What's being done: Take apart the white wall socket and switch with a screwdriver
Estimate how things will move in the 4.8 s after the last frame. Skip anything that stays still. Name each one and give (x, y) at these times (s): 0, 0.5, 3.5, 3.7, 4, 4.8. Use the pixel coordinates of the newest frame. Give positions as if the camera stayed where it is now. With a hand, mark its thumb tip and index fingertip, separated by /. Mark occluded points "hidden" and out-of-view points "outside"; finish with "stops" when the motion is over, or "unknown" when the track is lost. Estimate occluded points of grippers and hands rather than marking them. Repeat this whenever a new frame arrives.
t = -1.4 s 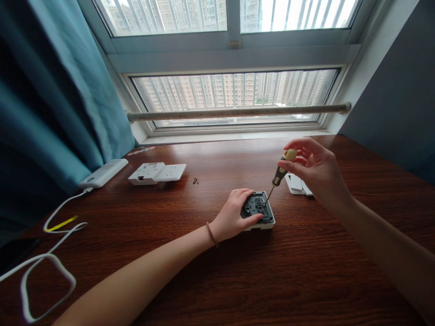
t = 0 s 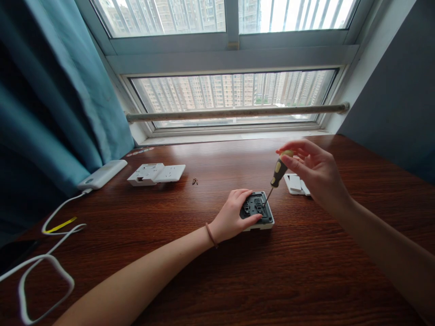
yellow and gray screwdriver: (277, 176) (278, 175) hidden hidden (295, 181) (269, 192)
left hand: (261, 218)/(257, 193) (261, 218)/(257, 193) (199, 177)/(200, 181) (198, 177)/(198, 182) (200, 174)/(202, 178) (259, 230)/(255, 195)

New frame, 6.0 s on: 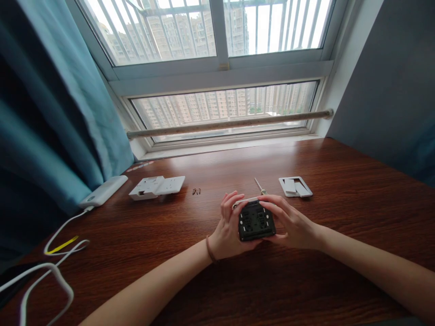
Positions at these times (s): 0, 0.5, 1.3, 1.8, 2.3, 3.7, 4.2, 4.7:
dark gray switch mechanism: (256, 221) (271, 183) (255, 218) (256, 222) (258, 222) (254, 221) stops
white switch back box: (245, 202) (251, 215) (221, 184) (235, 197) (237, 204) (190, 200) (165, 204) (130, 211)
left hand: (262, 240)/(248, 201) (251, 234)/(240, 190) (220, 189)/(207, 177) (244, 214)/(212, 177) (249, 224)/(226, 184) (193, 220)/(174, 198) unknown
right hand: (268, 234)/(261, 204) (275, 200)/(284, 171) (266, 237)/(260, 201) (266, 239)/(257, 205) (266, 241)/(256, 203) (270, 215)/(263, 207) (270, 208)/(266, 206) (279, 188)/(275, 186)

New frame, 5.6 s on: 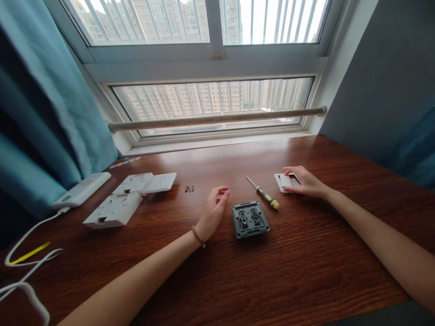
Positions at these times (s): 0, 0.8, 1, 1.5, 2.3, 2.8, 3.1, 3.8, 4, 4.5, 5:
white rocker button: (285, 181) (244, 218) (243, 220) (246, 218) (247, 218) (247, 217) (247, 218) (246, 222) (245, 222) (240, 221) (241, 220)
left hand: (228, 192)/(230, 190) (248, 218)/(242, 208) (248, 220)/(242, 209) (250, 220)/(240, 203) (252, 218)/(254, 218) (253, 218)/(254, 217) (252, 217)/(252, 216) (249, 208)/(253, 215) (247, 207)/(253, 215) (241, 202)/(247, 211) (245, 210)/(241, 211)
right hand: (286, 188)/(283, 169) (246, 235)/(243, 204) (247, 237)/(245, 205) (253, 224)/(258, 194) (251, 226)/(254, 206) (251, 225)/(255, 206) (250, 227)/(255, 208) (249, 231)/(256, 210) (249, 234)/(255, 209) (251, 243)/(255, 198) (251, 239)/(256, 199)

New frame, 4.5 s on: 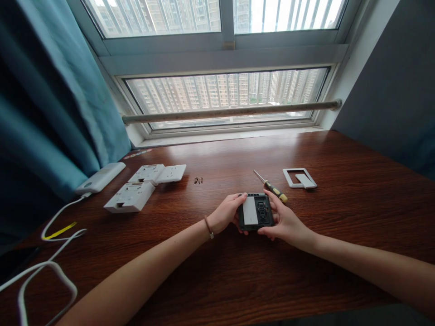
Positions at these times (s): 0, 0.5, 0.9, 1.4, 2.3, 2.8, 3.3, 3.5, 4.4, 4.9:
white rocker button: (304, 180) (304, 180) (304, 180) (304, 180) (294, 178) (267, 204) (261, 208) (260, 208) (263, 213) (266, 218)
left hand: (250, 194)/(255, 203) (254, 202)/(249, 202) (253, 203)/(249, 201) (251, 202)/(248, 203) (261, 222)/(263, 197) (262, 224)/(264, 195) (259, 210)/(249, 189) (257, 208)/(242, 192) (263, 215)/(259, 200) (267, 221)/(266, 209)
right hand: (260, 232)/(264, 191) (259, 229)/(264, 192) (259, 229)/(265, 192) (266, 211)/(266, 190) (300, 190)/(291, 166) (271, 220)/(266, 187) (265, 225)/(260, 193) (264, 225)/(261, 193) (265, 231)/(269, 192) (270, 211)/(271, 201)

